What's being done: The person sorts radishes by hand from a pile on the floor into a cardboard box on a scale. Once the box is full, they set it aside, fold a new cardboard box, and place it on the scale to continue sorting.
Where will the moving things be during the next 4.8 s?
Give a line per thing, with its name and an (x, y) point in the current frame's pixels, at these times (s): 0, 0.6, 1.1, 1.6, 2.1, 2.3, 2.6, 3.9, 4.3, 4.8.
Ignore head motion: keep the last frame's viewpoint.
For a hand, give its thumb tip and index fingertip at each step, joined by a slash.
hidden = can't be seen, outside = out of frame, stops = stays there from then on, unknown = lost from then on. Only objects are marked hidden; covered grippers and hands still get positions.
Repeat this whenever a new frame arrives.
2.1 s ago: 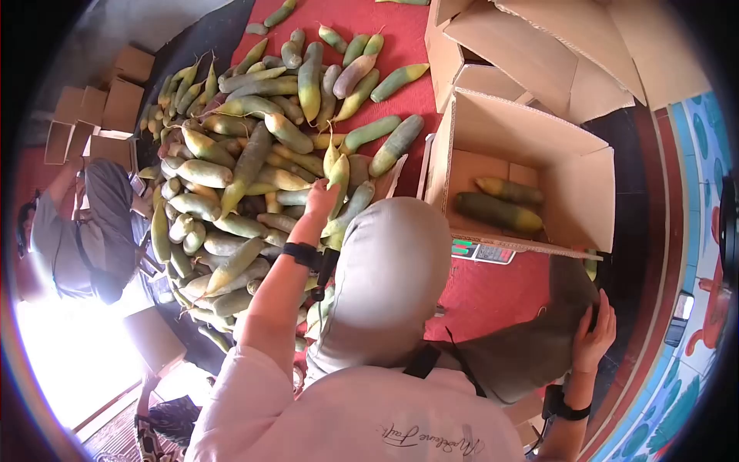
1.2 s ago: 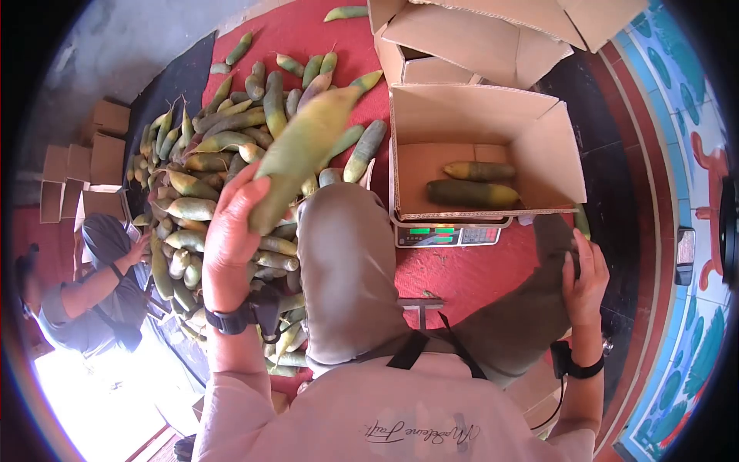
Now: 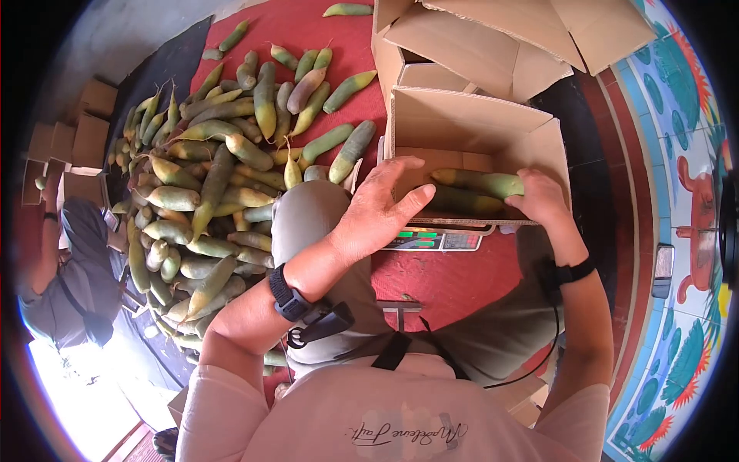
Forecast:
green radish with long root: (212, 284) (212, 284) (212, 284) (216, 276) (228, 223) (284, 221) (444, 260) (463, 184) stops
left hand: (427, 193)/(421, 164) (432, 193)/(422, 169) (306, 166)/(302, 141) (225, 282)/(206, 277) (231, 251)/(207, 222) (274, 259)/(265, 209) (439, 296)/(489, 278) unknown
right hand: (512, 198)/(522, 176) (549, 207)/(549, 189) (569, 265)/(573, 247) (569, 263)/(570, 248) (564, 263)/(567, 248) (555, 280)/(564, 258) (480, 328)/(504, 286) (543, 216)/(545, 202) unknown

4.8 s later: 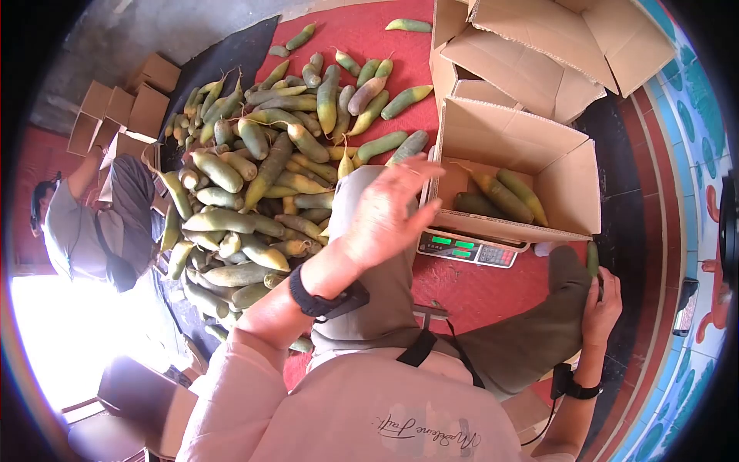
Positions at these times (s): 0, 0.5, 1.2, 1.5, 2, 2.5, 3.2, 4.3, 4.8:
slender gray-green radish: hidden hidden hidden hidden (342, 238) (326, 168) (491, 270) (524, 181) (513, 165)
left hand: (433, 207)/(445, 174) (303, 176)/(300, 160) (328, 229)/(321, 223) (341, 236)/(330, 221) (349, 238)/(337, 227) (321, 198)/(309, 200) (466, 306)/(471, 270) (427, 217)/(435, 180) (322, 164)/(326, 152)
right hand: (599, 280)/(603, 268) (598, 279)/(600, 269) (595, 277)/(596, 266) (593, 276)/(595, 267) (595, 275)/(596, 266) (596, 277)/(598, 266) (588, 294)/(604, 274) (549, 197)/(556, 177) (609, 258)/(612, 251)

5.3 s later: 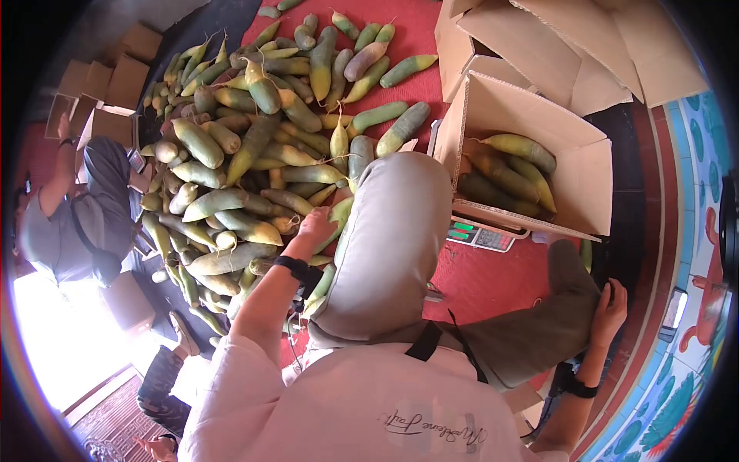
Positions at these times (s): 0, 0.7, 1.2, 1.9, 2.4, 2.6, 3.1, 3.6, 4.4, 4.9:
large green and orange-yellow radish: hidden hidden hidden (322, 231) (267, 152) (360, 195) (546, 234) (523, 180) (491, 182) (491, 182)
left hand: (338, 221)/(329, 213) (364, 216)/(359, 202) (368, 214)/(357, 198) (323, 229)/(301, 206) (187, 182)/(188, 156) (245, 202)/(256, 155) (475, 214)/(466, 162) (439, 181)/(459, 146) (437, 190)/(455, 155) (426, 192)/(448, 156)
right hand: (610, 286)/(612, 280) (608, 286)/(611, 280) (608, 283)/(609, 278) (609, 288)/(611, 282) (604, 284)/(610, 273) (580, 308)/(611, 285) (560, 303)/(600, 263) (551, 214)/(555, 174) (597, 240)/(600, 224) (608, 285)/(613, 273)

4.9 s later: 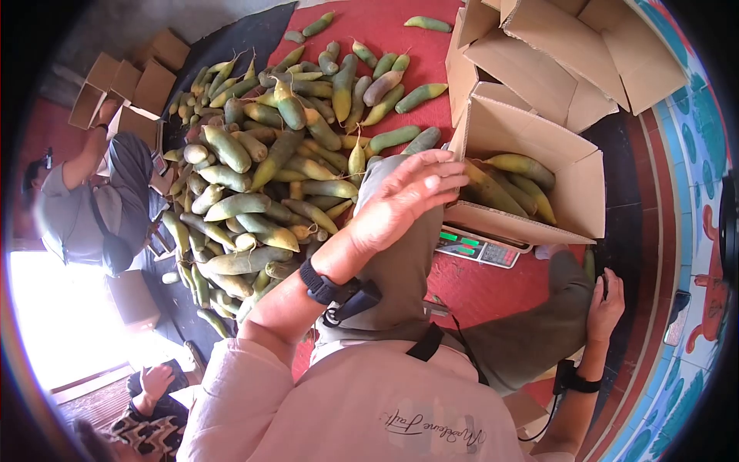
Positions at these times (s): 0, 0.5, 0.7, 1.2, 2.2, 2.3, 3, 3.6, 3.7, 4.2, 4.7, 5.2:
curved green radish: (237, 207) (237, 207) (229, 208) (229, 210) (476, 259) (484, 256) (519, 181) (509, 177) stops
left hand: (433, 177)/(451, 155) (282, 185)/(274, 174) (267, 207)/(262, 192) (252, 209)/(237, 192) (457, 209)/(445, 196) (458, 201)/(460, 199) unknown
right hand: (605, 280)/(609, 268) (607, 285)/(610, 275) (605, 285)/(608, 276) (604, 283)/(606, 275) (504, 315)/(530, 277) (507, 311)/(538, 270) (541, 199)/(551, 178) (600, 267)/(604, 255) (603, 280)/(606, 269) (603, 284)/(606, 274) stops

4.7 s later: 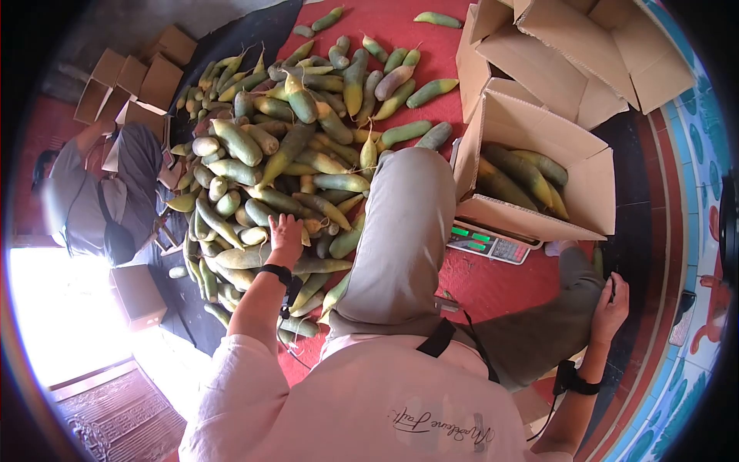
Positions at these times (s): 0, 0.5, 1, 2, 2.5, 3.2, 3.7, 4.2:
plump green radish with yellow tip: (271, 219) (277, 221) (286, 221) (298, 210) (303, 213) (287, 214) (304, 136) (521, 255)
left hand: (295, 241)/(298, 224) (298, 239)/(301, 225) (309, 230)/(301, 208) (312, 207)/(292, 194) (317, 210)/(297, 195) (296, 205)/(277, 198) (231, 143)/(246, 123) (480, 212)/(487, 196)
right hand: (612, 282)/(615, 273) (613, 283)/(615, 276) (614, 284)/(615, 276) (616, 290)/(618, 284) (616, 293)/(619, 286) (617, 294)/(620, 287) (614, 290)/(619, 281) (517, 294)/(553, 251)

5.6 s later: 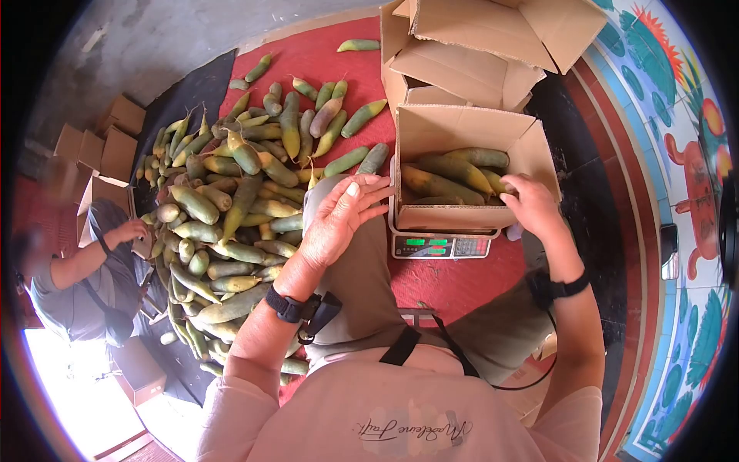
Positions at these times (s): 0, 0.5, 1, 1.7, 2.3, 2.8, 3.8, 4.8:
small yellow-green radish with thin root: (234, 283) (234, 283) (234, 283) (234, 283) (234, 283) (227, 289) (226, 286) (396, 121)
left hand: (352, 185)/(378, 177) (360, 188)/(384, 184) (238, 208)/(258, 202) (269, 303)/(258, 291) (268, 315)/(262, 302) (264, 295)/(255, 287) (237, 261)/(236, 264) (346, 21)/(357, 31)
right hand: (505, 200)/(504, 184) (580, 242)/(582, 231) (583, 244)/(584, 235) (577, 244)/(578, 235) (576, 244)/(577, 236) unknown

